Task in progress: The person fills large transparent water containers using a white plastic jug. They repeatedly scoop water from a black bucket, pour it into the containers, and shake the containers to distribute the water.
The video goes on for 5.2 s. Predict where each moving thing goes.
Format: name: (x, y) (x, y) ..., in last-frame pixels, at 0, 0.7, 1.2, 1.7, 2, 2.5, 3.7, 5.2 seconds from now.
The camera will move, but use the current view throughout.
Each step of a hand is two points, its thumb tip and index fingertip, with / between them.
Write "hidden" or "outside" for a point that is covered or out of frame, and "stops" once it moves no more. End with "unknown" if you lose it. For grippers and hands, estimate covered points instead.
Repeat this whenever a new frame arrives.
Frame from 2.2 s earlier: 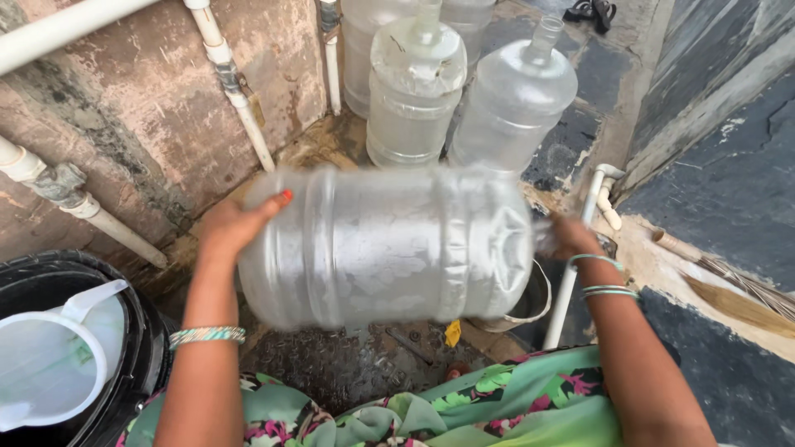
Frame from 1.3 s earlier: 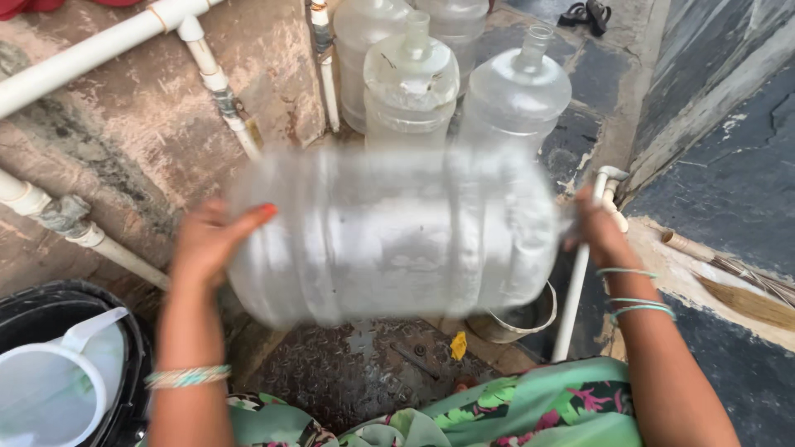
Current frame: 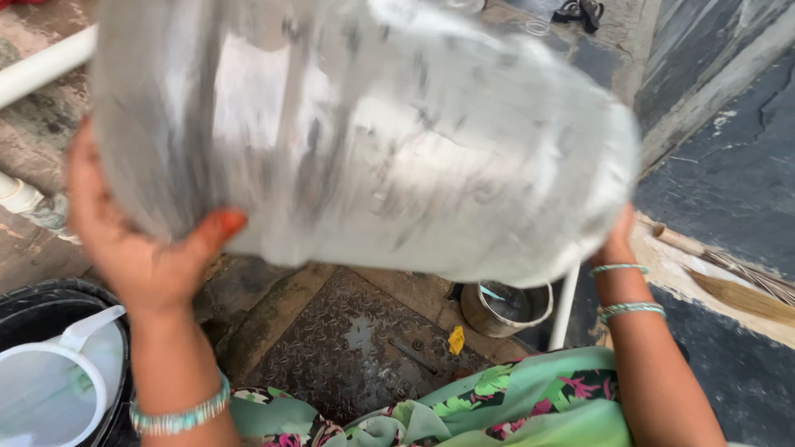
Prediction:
large transparent water container: (360, 139) (382, 121) (397, 273) (395, 142) (379, 236) (354, 122) (368, 224) (377, 189)
left hand: (239, 219)/(132, 138) (218, 211)/(136, 127) (310, 213)/(266, 229) (251, 234)/(185, 132) (284, 197)/(243, 197) (193, 240)/(96, 146) (252, 195)/(214, 197) (258, 195)/(194, 169)
right hand: (606, 177)/(582, 166) (644, 178)/(610, 161) (540, 220)/(528, 243) (612, 180)/(584, 174) (548, 217)/(534, 235) (610, 177)/(585, 165) (552, 206)/(536, 212) (577, 185)/(550, 194)

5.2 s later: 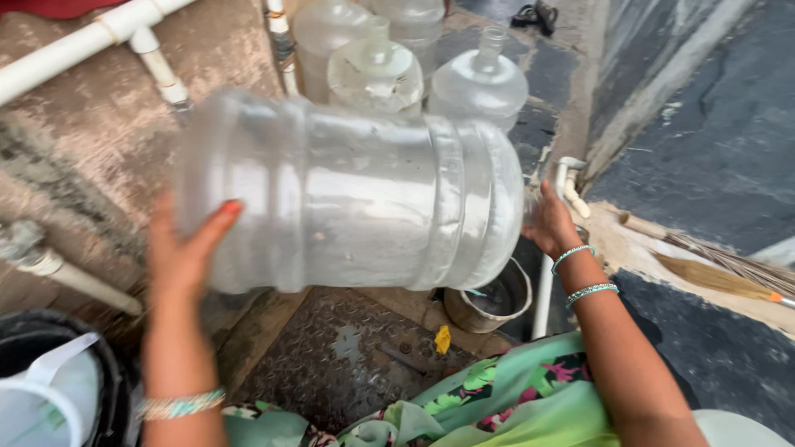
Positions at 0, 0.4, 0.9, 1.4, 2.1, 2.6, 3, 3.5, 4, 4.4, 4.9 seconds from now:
large transparent water container: (354, 196) (347, 265) (348, 266) (319, 147) (353, 244) (353, 202) (344, 219) (355, 200) (355, 159) (358, 202) (348, 151)
left hand: (233, 211)/(163, 189) (243, 231)/(229, 230) (242, 233)/(231, 234) (151, 234)/(128, 177) (246, 228)/(219, 231) (241, 209)/(217, 186) (215, 216)/(177, 209) (241, 211)/(211, 189) (180, 229)/(180, 175) (240, 214)/(198, 193) (147, 216)/(144, 182)
right hand: (547, 180)/(522, 190) (516, 207)/(500, 240) (512, 216)/(501, 248) (585, 160)/(568, 152) (535, 193)/(521, 207) (542, 191)/(519, 196) (560, 180)/(538, 185) (540, 182)/(517, 201) (585, 170)/(563, 165) (555, 181)/(531, 190) (589, 174)/(572, 163)

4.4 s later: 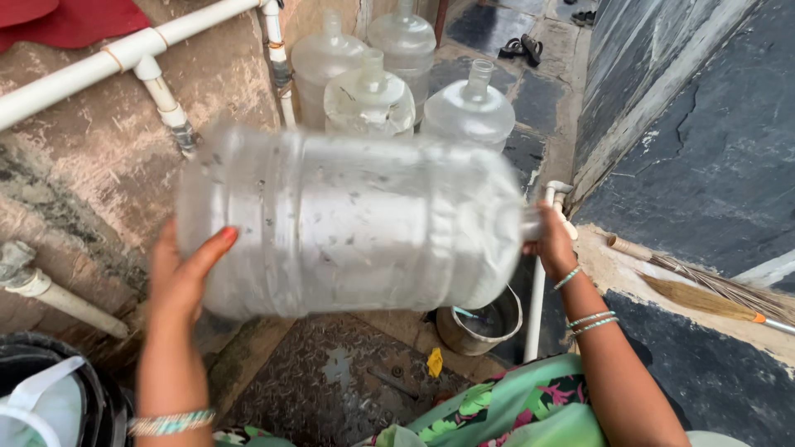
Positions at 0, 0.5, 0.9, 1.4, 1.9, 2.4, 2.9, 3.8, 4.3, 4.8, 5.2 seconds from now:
large transparent water container: (352, 223) (342, 174) (349, 231) (345, 173) (354, 295) (340, 181) (351, 273) (352, 259) (379, 226) (400, 151) (510, 117)
left hand: (233, 235)/(191, 214) (140, 236)/(139, 203) (243, 236)/(211, 211) (133, 248)/(139, 216) (251, 247)/(222, 258) (209, 270)/(138, 197) (238, 251)/(204, 250) (238, 246)/(209, 247) (382, 273)/(310, 183) unknown
right hand: (544, 204)/(521, 213) (575, 197)/(559, 187) (528, 211)/(505, 226) (582, 199)/(565, 200) (520, 228)/(511, 259) (564, 200)/(541, 195) (521, 218)/(508, 240) (529, 213)/(511, 229) (424, 284)/(407, 276) (389, 241)/(367, 230) (413, 221)/(393, 206)

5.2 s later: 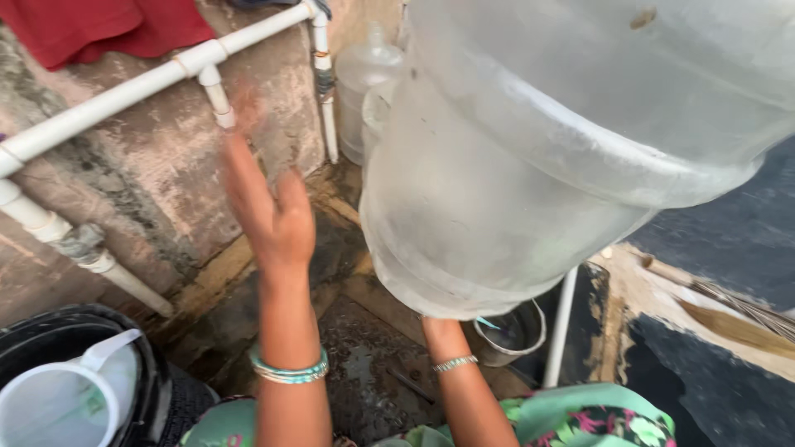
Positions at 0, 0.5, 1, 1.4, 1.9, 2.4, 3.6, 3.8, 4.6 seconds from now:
large transparent water container: (547, 130) (638, 157) (536, 171) (495, 158) (501, 121) (526, 142) (579, 174) (581, 178) (553, 140)
left hand: (321, 186)/(296, 145) (564, 273)/(555, 247) (526, 279)/(521, 252) (494, 271)/(490, 242) (492, 261)/(481, 232) (493, 255)/(479, 228) (520, 295)/(507, 264) (514, 292)/(500, 261) (520, 278)/(503, 243)
right hand: (441, 228)/(422, 212) (555, 262)/(540, 238) (527, 276)/(519, 271) (471, 312)/(490, 303) (505, 252)/(478, 239) (504, 229)/(483, 209) (532, 277)/(514, 260) (520, 274)/(503, 258) (509, 261)/(493, 247)

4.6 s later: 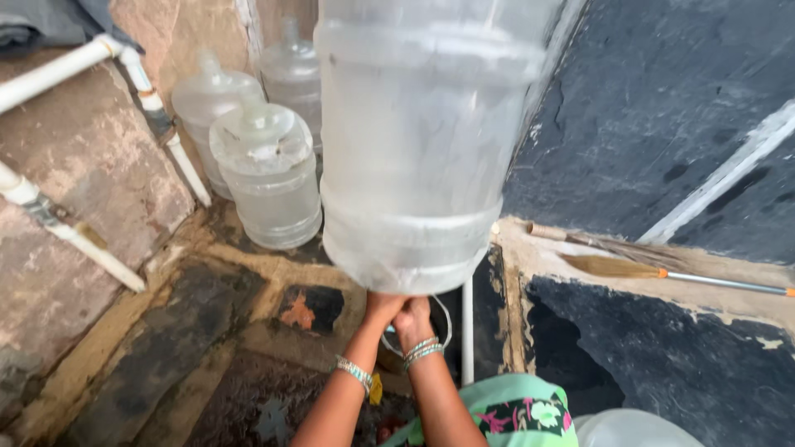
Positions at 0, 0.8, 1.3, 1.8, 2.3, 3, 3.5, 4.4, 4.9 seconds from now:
large transparent water container: (422, 137) (261, 193) (291, 315) (301, 324) (306, 308) (298, 300) (297, 299) (301, 302) (291, 314)
left hand: (428, 273)/(405, 243) (434, 268)/(428, 247) (261, 252)/(307, 225) (274, 258)/(346, 253) (152, 398)/(84, 371) outside outside outside outside
right hand: (413, 259)/(396, 250) (456, 269)/(440, 255) (425, 254)/(427, 246) (278, 273)/(288, 219) (285, 248)/(295, 219) (279, 235)/(291, 204) (284, 233)/(297, 201) (288, 237)/(303, 202) (266, 253)/(280, 218)

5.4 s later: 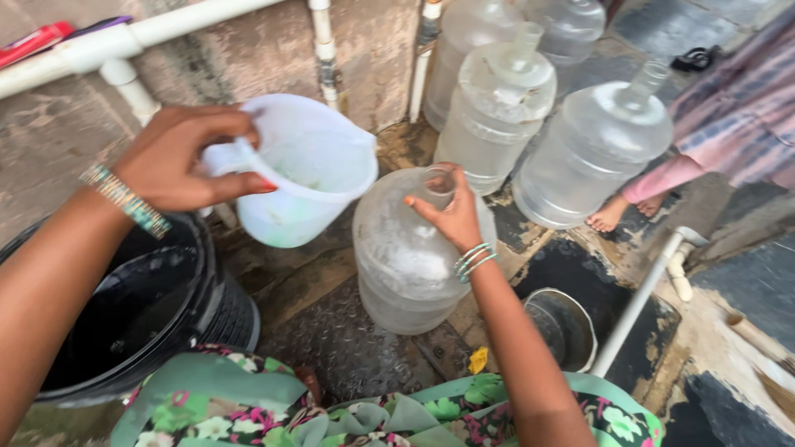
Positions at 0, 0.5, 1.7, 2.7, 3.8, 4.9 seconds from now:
large transparent water container: (416, 251) (409, 255) (409, 258) (413, 258) (420, 249) (412, 226)
white plastic jug: (302, 171) (346, 176) (373, 170) (365, 159) (159, 255) (159, 255)
left hand: (265, 193)/(252, 153) (346, 177)/(330, 142) (398, 136)/(369, 121) (362, 88)/(332, 103) (305, 179)/(300, 211) (340, 264)/(368, 256)
right hand: (408, 201)/(435, 170) (400, 204)/(421, 172) (400, 210)/(435, 163) (402, 213)/(433, 173) (407, 201)/(443, 177) (390, 118)/(460, 50)

